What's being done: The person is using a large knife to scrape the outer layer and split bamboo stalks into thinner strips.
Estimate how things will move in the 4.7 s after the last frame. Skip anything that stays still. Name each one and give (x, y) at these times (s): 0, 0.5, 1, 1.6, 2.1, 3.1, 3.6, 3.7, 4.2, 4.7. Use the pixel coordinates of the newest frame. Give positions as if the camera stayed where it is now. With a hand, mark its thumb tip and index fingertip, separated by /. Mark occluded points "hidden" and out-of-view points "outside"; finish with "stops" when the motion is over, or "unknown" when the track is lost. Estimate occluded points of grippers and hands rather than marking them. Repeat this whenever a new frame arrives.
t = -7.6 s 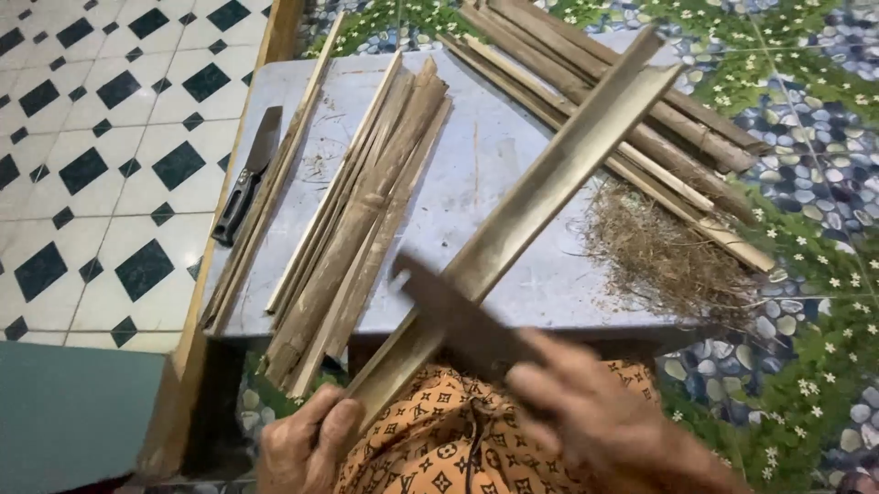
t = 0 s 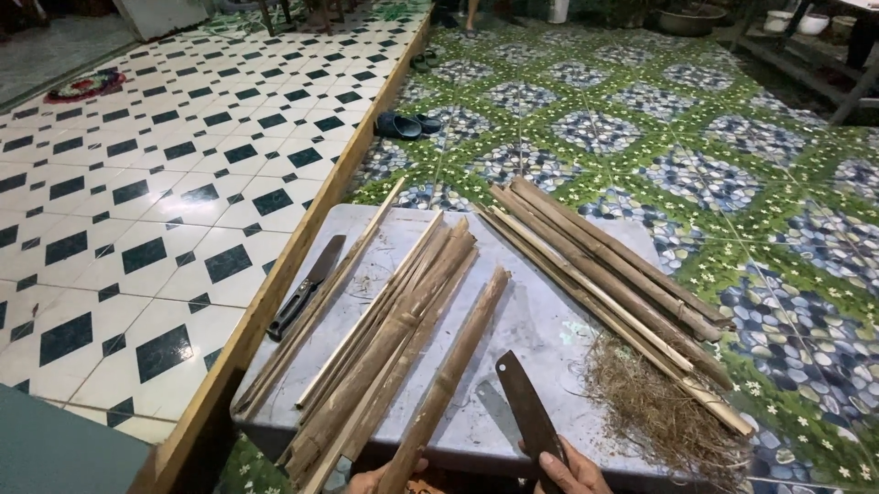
large dark knife with a hole in the blade: (532, 412) (531, 413) (533, 415) (529, 407) (466, 447) (514, 392) (478, 426) (478, 438) stops
split bamboo piece: hidden (446, 382) (448, 382) (460, 383) (501, 386) (513, 400) (521, 395) (521, 402) (544, 392) (542, 400)
right hand: (543, 453)/(523, 441) (543, 451)/(531, 436) (545, 450)/(523, 441) (542, 448)/(534, 429) (503, 486)/(479, 469) (531, 457)/(513, 423) (508, 468)/(494, 461) (510, 471)/(494, 453) (523, 467)/(522, 428) (511, 474)/(503, 452)

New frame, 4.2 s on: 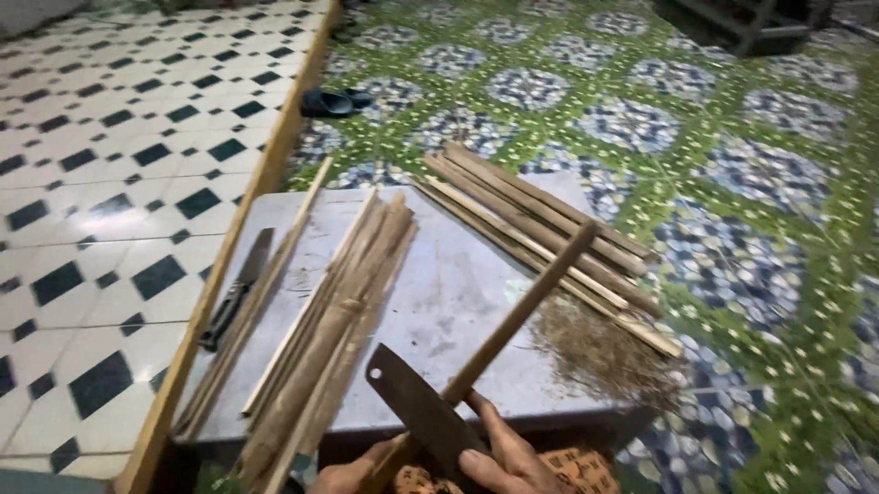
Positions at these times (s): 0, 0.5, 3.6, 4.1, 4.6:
left hand: (402, 489)/(414, 458) (385, 436)/(399, 421) unknown
right hand: (463, 431)/(466, 392) (457, 439)/(452, 418) unknown

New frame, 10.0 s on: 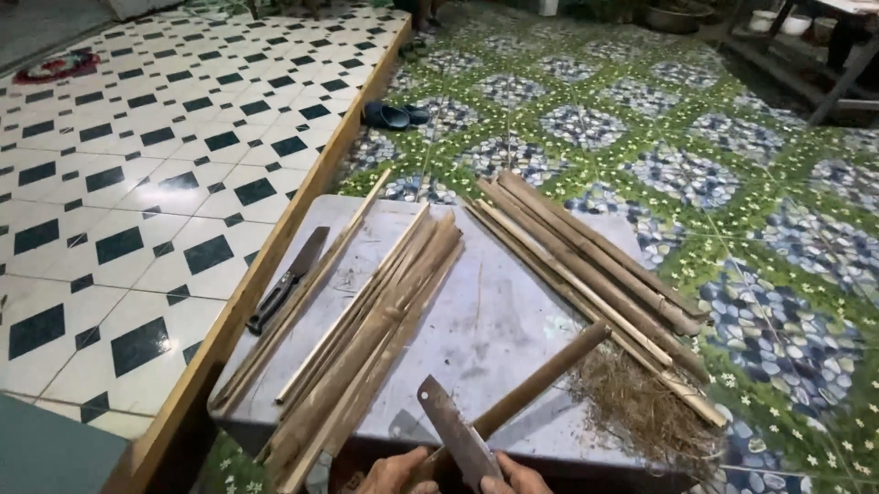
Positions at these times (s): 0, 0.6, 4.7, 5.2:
left hand: (434, 478)/(437, 454) (436, 482)/(426, 446) (427, 493)/(420, 445) (439, 483)/(426, 482)

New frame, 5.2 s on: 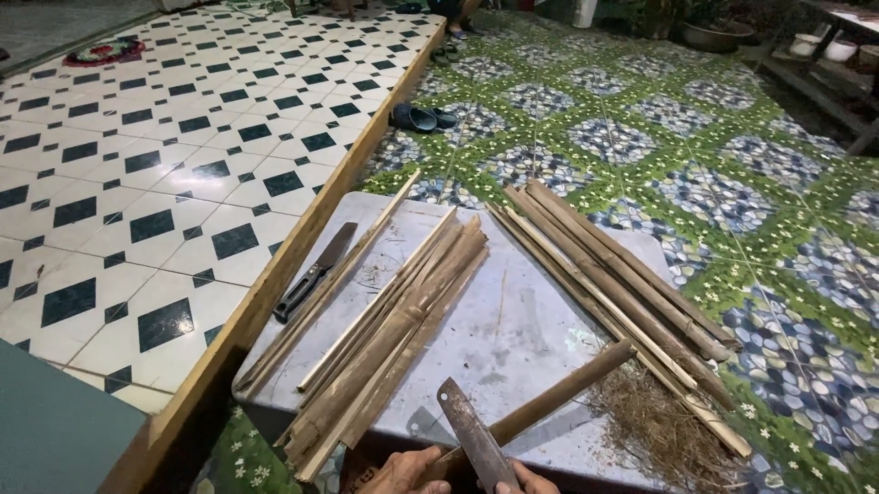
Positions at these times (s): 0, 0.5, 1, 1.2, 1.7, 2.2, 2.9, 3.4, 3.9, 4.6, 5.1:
large dark knife with a hole in the blade: hidden (477, 439) (482, 447) (488, 445) (466, 469) (494, 462) (470, 472) (461, 477) (470, 470) (483, 456) (500, 449)
split bamboo piece: (526, 414) (524, 411) (517, 412) (521, 408) (554, 411) (547, 422) (541, 406) (553, 406) (553, 401) (543, 404) (537, 410)
left hand: (452, 479)/(439, 477) (442, 480)/(435, 442) (434, 481)/(431, 447) (428, 448)/(446, 451) (441, 482)/(419, 492) outside/(441, 493) (426, 492)/(445, 466) (436, 487)/outside outside/(458, 466) outside (432, 491)/(445, 478)

